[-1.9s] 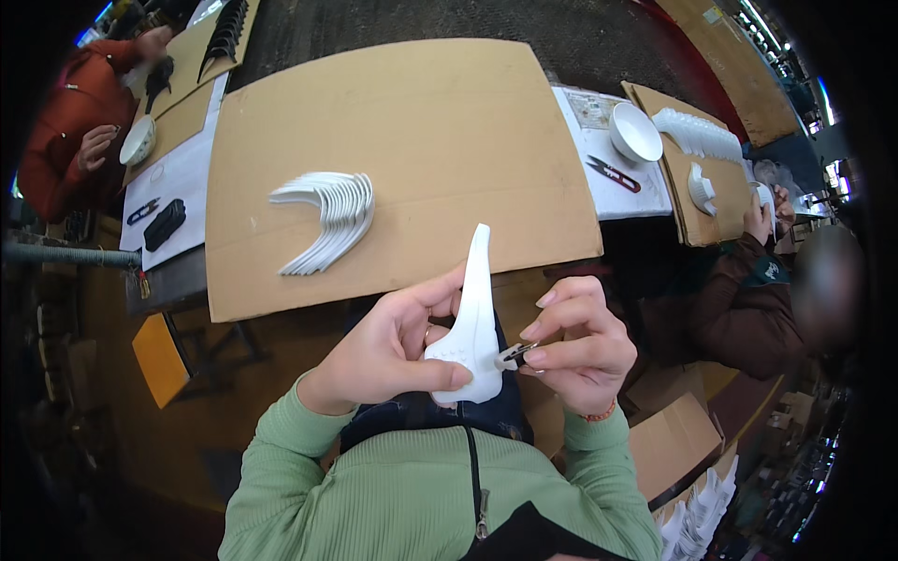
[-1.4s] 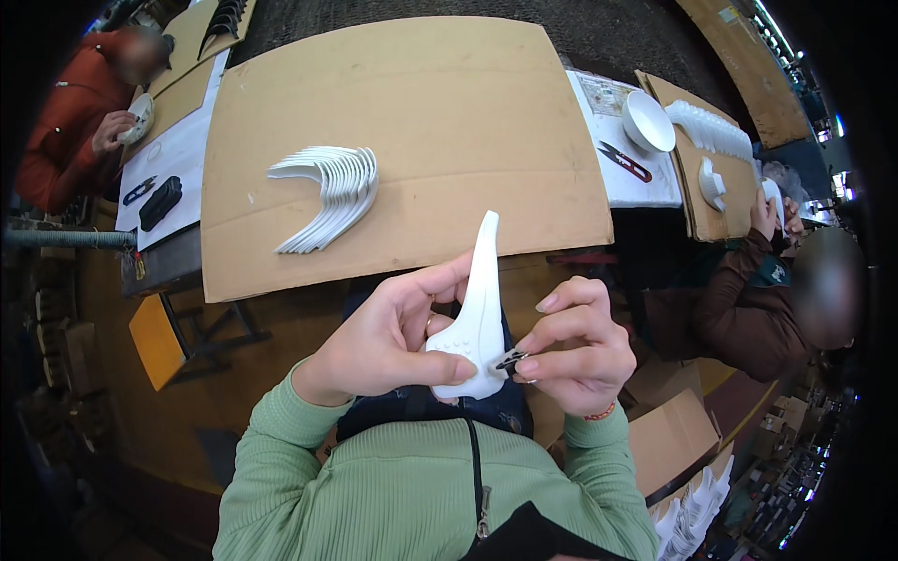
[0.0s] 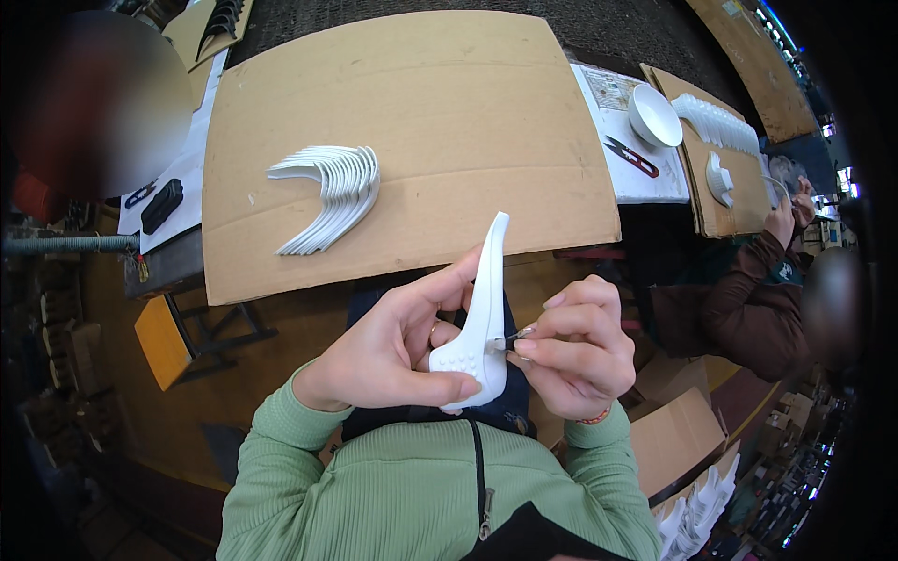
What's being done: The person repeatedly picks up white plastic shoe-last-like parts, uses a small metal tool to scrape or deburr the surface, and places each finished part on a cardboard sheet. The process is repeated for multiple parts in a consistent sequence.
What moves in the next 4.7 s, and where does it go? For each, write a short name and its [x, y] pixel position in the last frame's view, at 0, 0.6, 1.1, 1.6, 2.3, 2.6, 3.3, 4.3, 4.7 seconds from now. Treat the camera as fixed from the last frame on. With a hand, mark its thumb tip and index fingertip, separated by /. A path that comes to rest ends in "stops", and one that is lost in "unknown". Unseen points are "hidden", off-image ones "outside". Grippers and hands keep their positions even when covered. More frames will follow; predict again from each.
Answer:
white curved plastic heel piece: [477, 344] [481, 361] [485, 383] [487, 367] [483, 305] [483, 297] [484, 290] [476, 273] [471, 266]
black binder clip with small pad: [507, 344] [514, 319] [535, 290] [578, 259] [523, 305] [519, 306] [513, 321] [494, 361] [486, 382]
left hand: [476, 386]/[488, 250] [473, 406]/[500, 261] [465, 428]/[509, 278] [469, 407]/[509, 300] [477, 351]/[501, 314] [473, 337]/[494, 327] [475, 325]/[489, 331] [474, 307]/[493, 308] [470, 300]/[489, 300]
right hand: [511, 356]/[519, 346] [519, 331]/[532, 323] [532, 304]/[548, 300] [577, 276]/[594, 267] [529, 315]/[541, 306] [526, 317]/[536, 308] [522, 334]/[529, 322] [509, 375]/[511, 366] [502, 394]/[502, 386]

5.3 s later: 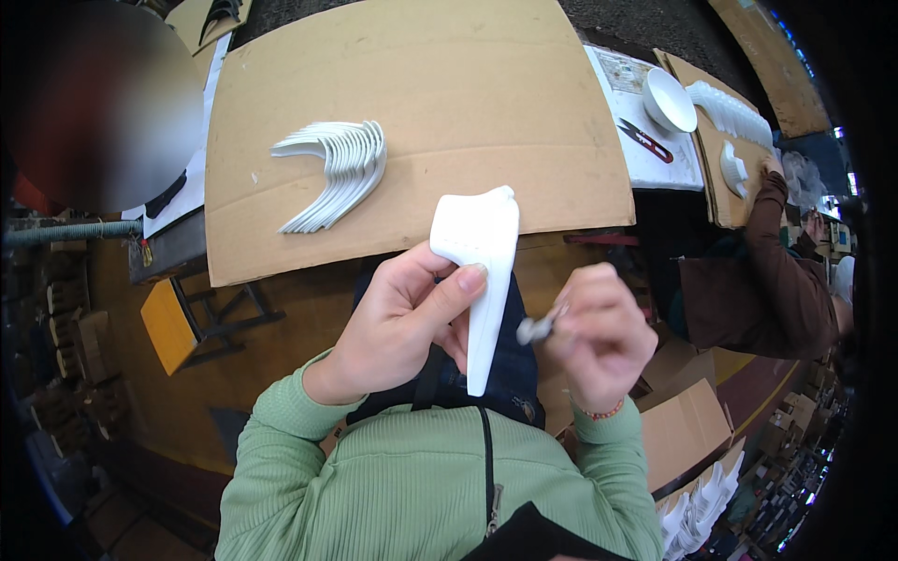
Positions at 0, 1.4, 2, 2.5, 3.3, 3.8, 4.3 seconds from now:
white curved plastic heel piece: [478, 238] [470, 233] [469, 231] [481, 123] [418, 55] [549, 107] [574, 145]
black binder clip with small pad: [539, 328] [500, 327] [494, 351] [558, 304] [569, 242] [633, 178] [586, 183]
left hand: [472, 269]/[492, 274] [475, 271]/[494, 268] [478, 269]/[495, 269] [455, 162]/[458, 132] [400, 84]/[399, 47] [501, 142]/[528, 92] [518, 191]/[546, 129]
right hand: [538, 339]/[554, 327] [518, 339]/[520, 330] [512, 368]/[508, 357] [563, 309]/[575, 300] [580, 248]/[585, 240] [634, 196]/[650, 187] [592, 203]/[610, 191]

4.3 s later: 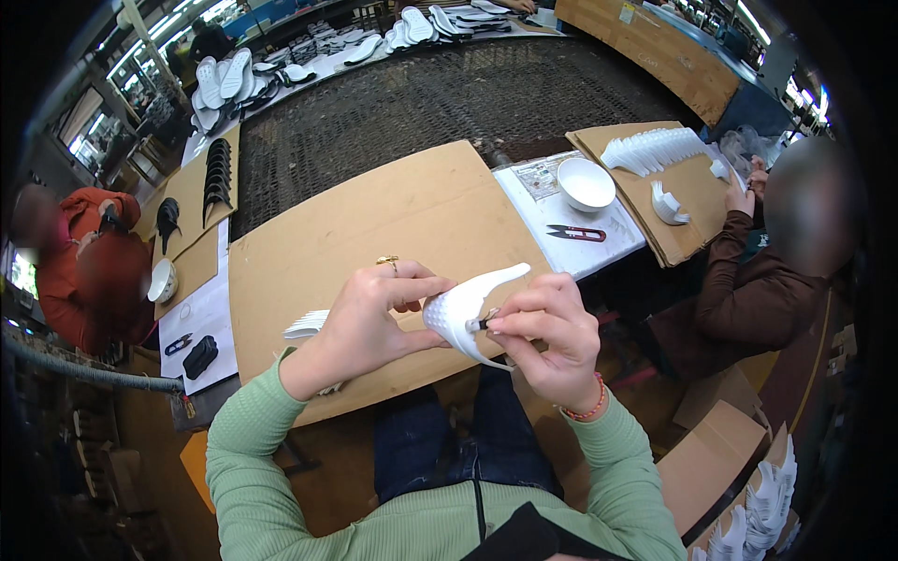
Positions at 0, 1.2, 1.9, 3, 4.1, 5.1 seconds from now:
white curved plastic heel piece: [456, 309] [451, 186] stops
white curved plastic heel piece: hidden hidden hidden [275, 350] [446, 402] [444, 415]
black binder clip with small pad: [483, 324] [575, 311] [597, 233] hidden [490, 406] [475, 427]
left hand: [447, 341]/[453, 292] [453, 208]/[434, 181] [392, 284]/[386, 243] [268, 357]/[263, 339] [445, 442]/[449, 347] [445, 453]/[444, 347]
right hand: [496, 333]/[497, 324] [580, 319]/[587, 312] [606, 232]/[608, 228] [589, 195]/[588, 192] [501, 413]/[499, 399] [488, 437]/[478, 430]

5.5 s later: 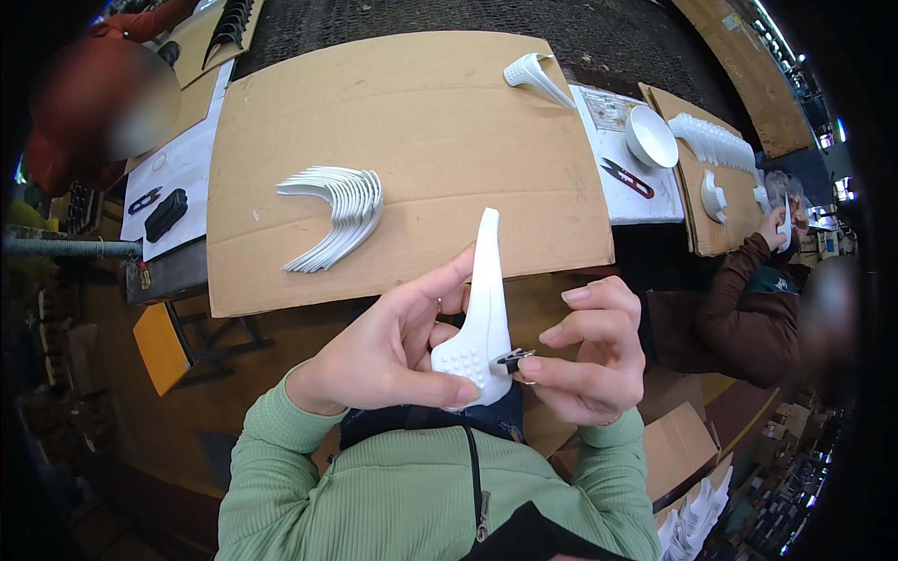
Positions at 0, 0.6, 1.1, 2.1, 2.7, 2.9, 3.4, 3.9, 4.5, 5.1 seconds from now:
white curved plastic heel piece: [478, 339] [480, 346] [484, 366] [486, 394] [490, 325] [491, 305] [487, 298] [492, 290] [490, 283] [485, 273]
black binder clip with small pad: [511, 362] [515, 350] [523, 331] [553, 283] [557, 323] [538, 312] [524, 308] [522, 317] [520, 333] [510, 359]
left hand: [475, 392]/[487, 245] [476, 394]/[488, 247] [471, 415]/[495, 263] [460, 443]/[511, 290] [466, 344]/[496, 307] [473, 331]/[501, 313] [482, 346]/[497, 335] [484, 337]/[499, 335] [485, 324]/[504, 324] [486, 313]/[503, 314]
right hand: [517, 374]/[523, 369] [525, 362]/[527, 359] [526, 344]/[536, 343] [551, 298]/[568, 293] [559, 332]/[579, 317] [542, 323]/[557, 311] [534, 319]/[544, 306] [533, 329]/[541, 317] [530, 346]/[539, 332] [527, 373]/[529, 360]

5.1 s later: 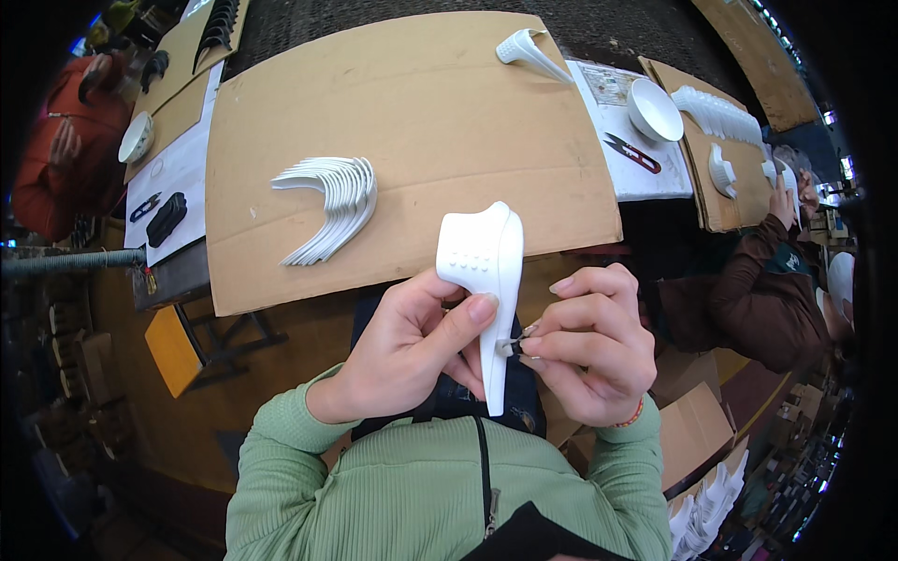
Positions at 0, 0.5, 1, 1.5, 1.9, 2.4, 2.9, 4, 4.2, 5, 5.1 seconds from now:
white curved plastic heel piece: [483, 255] [477, 247] [470, 234] [484, 244] [449, 192] [361, 71] [341, 96] [485, 52] [485, 52] [493, 47] [493, 47]
black binder clip with small pad: [514, 345] [506, 371] [518, 383] [520, 280] [463, 387] [508, 321] [529, 297] [584, 277] [594, 261] hidden hidden
left hand: [485, 297]/[505, 298] [478, 285]/[496, 289] [460, 275]/[483, 270] [453, 288]/[485, 271] [418, 227]/[443, 223] [358, 87]/[367, 82] [335, 121]/[330, 94] [471, 76]/[460, 51] [470, 78]/[454, 41] [322, 187]/[313, 163] [315, 191]/[309, 168]
right hand: [533, 358]/[534, 346] [523, 385]/[522, 371] [539, 371]/[543, 370] [523, 292]/[539, 280] [484, 394]/[483, 392] [511, 325]/[523, 319] [534, 303]/[545, 297] [590, 285]/[600, 279] [600, 267]/[610, 263] [650, 119]/[652, 117] [648, 119]/[650, 117]

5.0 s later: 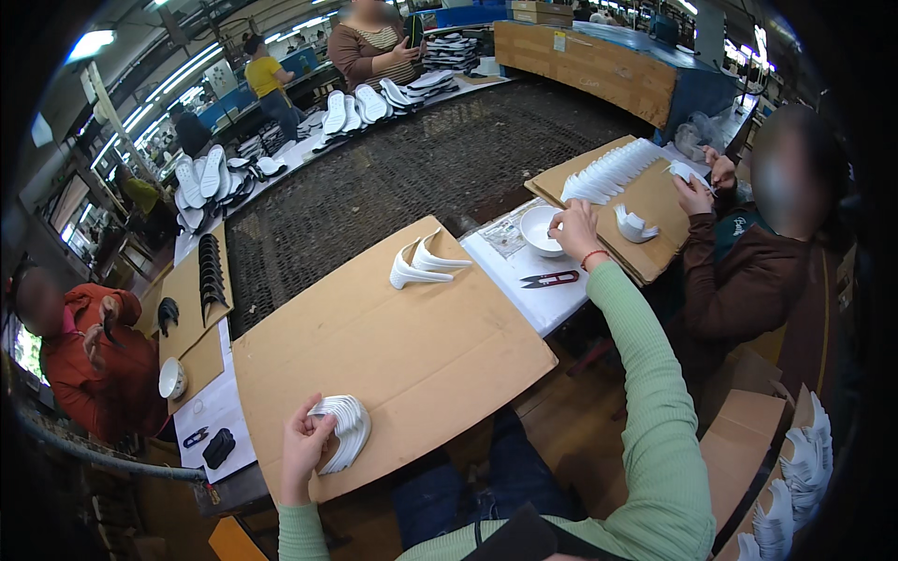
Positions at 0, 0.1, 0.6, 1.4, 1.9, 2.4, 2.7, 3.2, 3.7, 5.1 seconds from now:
white curved plastic heel piece: [333, 424] [334, 423] [279, 428] [447, 470] [444, 481] [442, 479] [441, 479] [441, 481] [443, 484] [456, 503]
black binder clip with small pad: hidden hidden hidden [479, 463] [473, 485] [472, 484] [470, 483] [466, 478] [465, 469] [471, 412]
left hand: [332, 415]/[321, 397] [328, 419]/[320, 402] [282, 443]/[263, 419] [448, 497]/[451, 431] [444, 508]/[447, 435] [449, 504]/[441, 426] [448, 506]/[434, 423] [448, 508]/[428, 422] [449, 514]/[430, 424] [447, 541]/[456, 447]
right hand: [554, 234]/[554, 231] [553, 235]/[554, 232] [557, 229]/[556, 227] [494, 465]/[488, 455] [485, 493]/[475, 488] [483, 488]/[473, 489] [481, 486]/[471, 487] [477, 484]/[469, 482] [478, 473]/[470, 470] [482, 418]/[484, 408]

